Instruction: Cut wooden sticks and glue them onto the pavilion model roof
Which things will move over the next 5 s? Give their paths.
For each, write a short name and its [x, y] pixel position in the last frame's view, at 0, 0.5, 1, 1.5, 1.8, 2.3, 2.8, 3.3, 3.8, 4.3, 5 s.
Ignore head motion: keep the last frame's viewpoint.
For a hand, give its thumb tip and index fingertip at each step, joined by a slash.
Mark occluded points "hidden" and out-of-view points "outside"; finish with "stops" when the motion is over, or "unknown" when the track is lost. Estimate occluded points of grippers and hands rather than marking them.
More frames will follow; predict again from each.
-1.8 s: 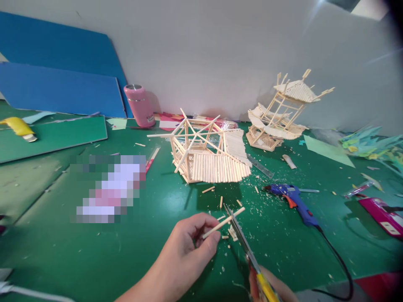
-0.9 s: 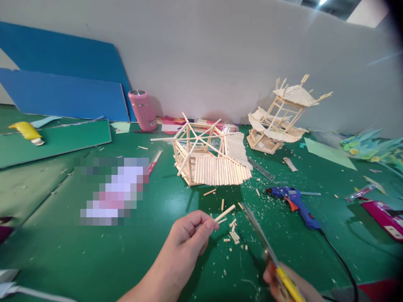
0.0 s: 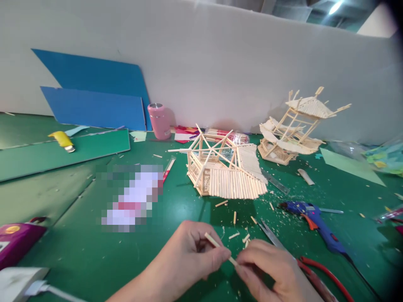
short wooden stick: [222, 250] [203, 206] [205, 192] [206, 192] stops
left hand: [232, 249]/[223, 264] [204, 200]/[203, 214] [206, 186]/[204, 198] [209, 187]/[204, 198] [208, 186]/[203, 197] [206, 186]/[204, 198] [207, 192]/[205, 199] [208, 192]/[206, 199] [209, 191]/[206, 200] [204, 194]/[204, 203] [197, 197]/[206, 191]
right hand: [236, 266]/[237, 279] [201, 218]/[201, 237] [204, 202]/[201, 218] [205, 202]/[202, 218] [204, 202]/[202, 218] [206, 200]/[203, 215] stops

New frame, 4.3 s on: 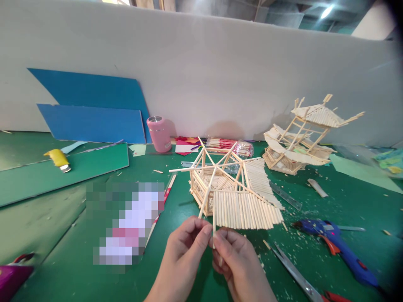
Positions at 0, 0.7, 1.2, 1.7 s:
short wooden stick: [214, 221] [215, 220] [216, 224] [243, 295]
left hand: [212, 226]/[213, 237] [205, 232]/[215, 222] [201, 232]/[214, 224] [231, 289]/[239, 293]
right hand: [215, 234]/[214, 252] [215, 234]/[213, 249] [216, 242]/[214, 261] [250, 299]/outside

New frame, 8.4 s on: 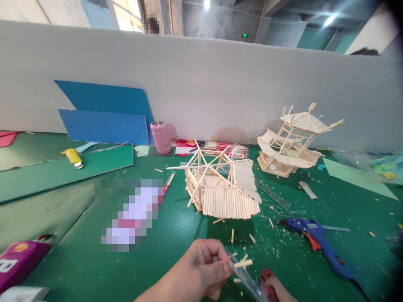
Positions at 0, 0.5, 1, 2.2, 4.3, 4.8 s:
short wooden stick: [236, 266] [238, 256] [233, 248] [232, 252] [236, 261] [236, 262]
left hand: [238, 265]/[229, 273] [240, 256]/[233, 273] [231, 250]/[232, 266] [234, 252]/[230, 265] [236, 259]/[231, 275] [237, 260]/[234, 279]

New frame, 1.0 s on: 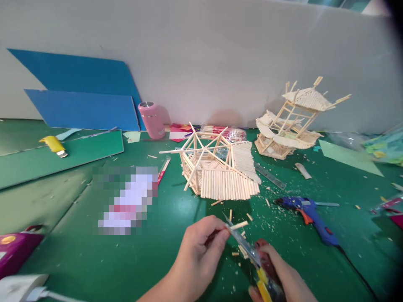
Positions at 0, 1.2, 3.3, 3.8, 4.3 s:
red and yellow handled scissors: [259, 266] [260, 271] hidden hidden [274, 270]
short wooden stick: [232, 228] [232, 232] [235, 240] [235, 241] [228, 226]
left hand: [230, 230]/[231, 245] [233, 232]/[229, 244] [235, 238]/[231, 253] [236, 239]/[233, 256] [230, 231]/[227, 245]
right hand: [255, 291]/[251, 255] [258, 291]/[252, 265] unknown

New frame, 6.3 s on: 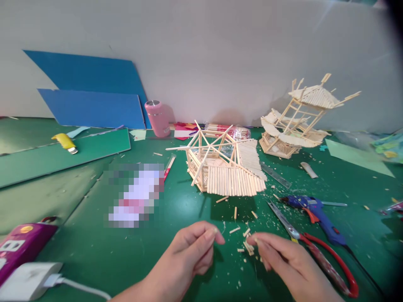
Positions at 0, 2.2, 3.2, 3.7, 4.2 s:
red and yellow handled scissors: [300, 239] [272, 267] [267, 269] [268, 260] [270, 251]
left hand: [213, 231]/[222, 251] [230, 224]/[236, 232] [231, 230]/[239, 241] [230, 229]/[237, 238] [230, 224]/[236, 237]
right hand: [260, 245]/[247, 249] [279, 281]/[266, 255] [275, 262]/[264, 270] unknown

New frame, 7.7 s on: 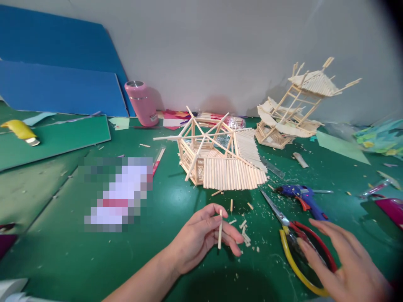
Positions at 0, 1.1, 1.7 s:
short wooden stick: [220, 229] [235, 226] [236, 229]
left hand: [225, 215]/[224, 219] [230, 212]/[241, 223] [233, 212]/[239, 224]

